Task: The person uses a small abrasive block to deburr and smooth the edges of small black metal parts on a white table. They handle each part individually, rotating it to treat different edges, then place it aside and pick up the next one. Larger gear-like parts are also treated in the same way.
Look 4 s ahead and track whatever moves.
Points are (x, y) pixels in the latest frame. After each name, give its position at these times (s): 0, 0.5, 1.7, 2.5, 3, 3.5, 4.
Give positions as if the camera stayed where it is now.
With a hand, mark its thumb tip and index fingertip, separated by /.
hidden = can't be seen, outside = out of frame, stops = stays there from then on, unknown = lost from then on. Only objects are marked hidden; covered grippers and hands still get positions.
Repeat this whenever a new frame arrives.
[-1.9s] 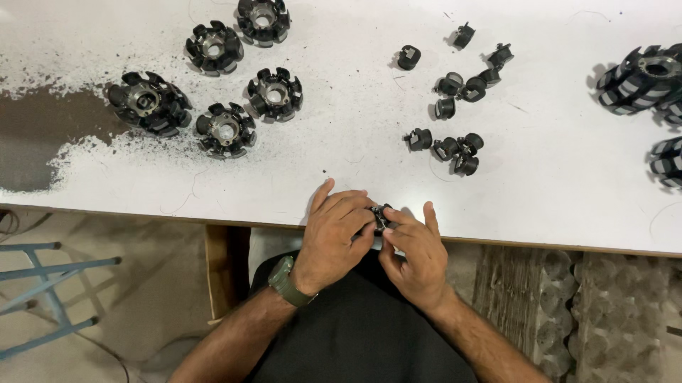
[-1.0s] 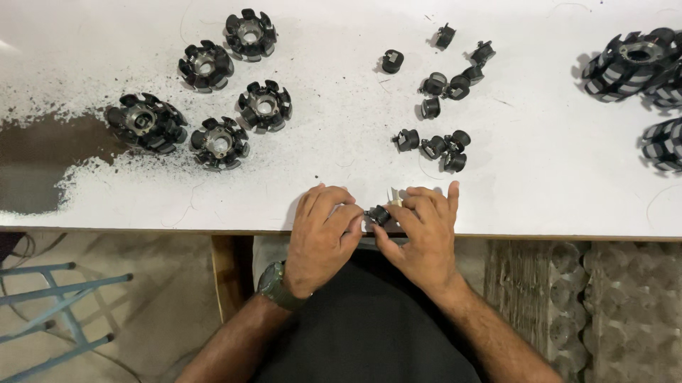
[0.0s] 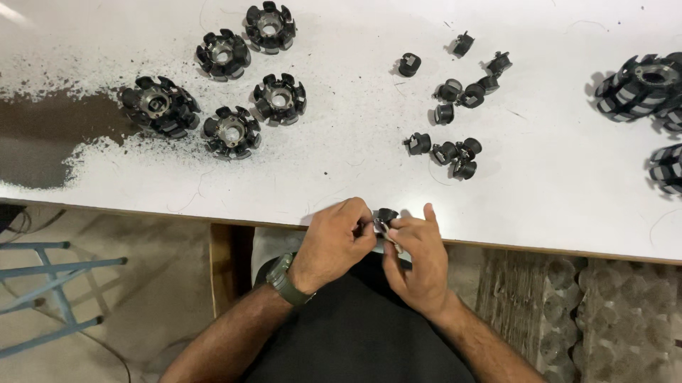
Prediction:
small black metal part: (385, 219) (384, 219) (451, 178) stops
small black metal part: (409, 65) (409, 65) (375, 207) (374, 214) stops
small abrasive block: (388, 232) (387, 230) (399, 189) (387, 233) (380, 230) (382, 229) hidden
left hand: (371, 225)/(364, 224) (374, 227)/(366, 225) (361, 218)/(376, 195) (363, 227)/(363, 220) (363, 231)/(366, 227) stops
right hand: (389, 240)/(392, 230) (390, 239)/(388, 232) (373, 229)/(385, 200) (384, 239)/(390, 229) (379, 239)/(382, 232) (381, 241)/(385, 235) (379, 236)/(376, 230)

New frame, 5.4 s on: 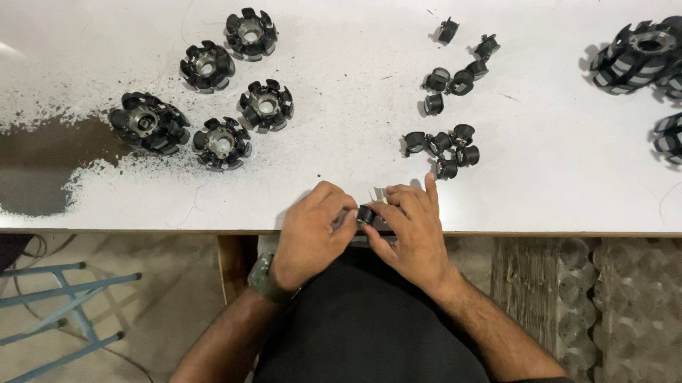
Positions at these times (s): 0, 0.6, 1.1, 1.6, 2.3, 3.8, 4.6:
small black metal part: (365, 215) (374, 218) (381, 215) hidden hidden hidden hidden
small abrasive block: (379, 196) (381, 232) hidden hidden (301, 268) (431, 174) (416, 193)
black gear-like part: (266, 105) (266, 105) (266, 105) (266, 105) (266, 105) (362, 118) (372, 195)
black gear-like part: (222, 144) (222, 144) (222, 144) (222, 144) (222, 144) (280, 147) (279, 154)
black gear-like part: (250, 34) (250, 34) (250, 34) (250, 34) (250, 34) (294, 101) (294, 103)
bunch of small black metal parts: (442, 145) (442, 145) (442, 145) (466, 137) (509, 44) stops
left hand: (351, 214)/(351, 206) (360, 222)/(354, 224) (369, 224)/(363, 225) (292, 220)/(294, 214) (256, 164)/(196, 132) (347, 154)/(382, 86) (389, 229)/(388, 172)
right hand: (367, 230)/(372, 204) (378, 243)/(382, 232) (381, 235)/(381, 225) (410, 158)/(406, 147) (312, 265)/(315, 255) (432, 182)/(424, 174) (416, 201)/(427, 187)

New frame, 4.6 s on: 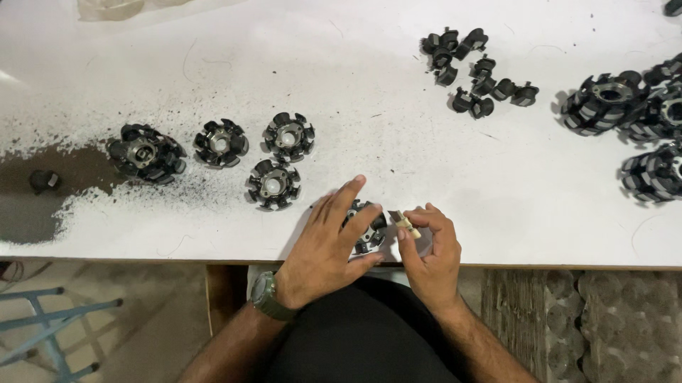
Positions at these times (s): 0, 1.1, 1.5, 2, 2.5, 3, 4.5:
small abrasive block: (404, 223) (385, 245) (385, 246) (387, 245) (387, 246) stops
left hand: (378, 258)/(377, 204) (364, 238)/(362, 227) (367, 244)/(363, 233) (362, 236)/(358, 235) (362, 240)/(361, 228) stops
right hand: (404, 231)/(414, 217) (378, 248)/(382, 237) (379, 245)/(380, 237) (381, 247)/(384, 238) stops

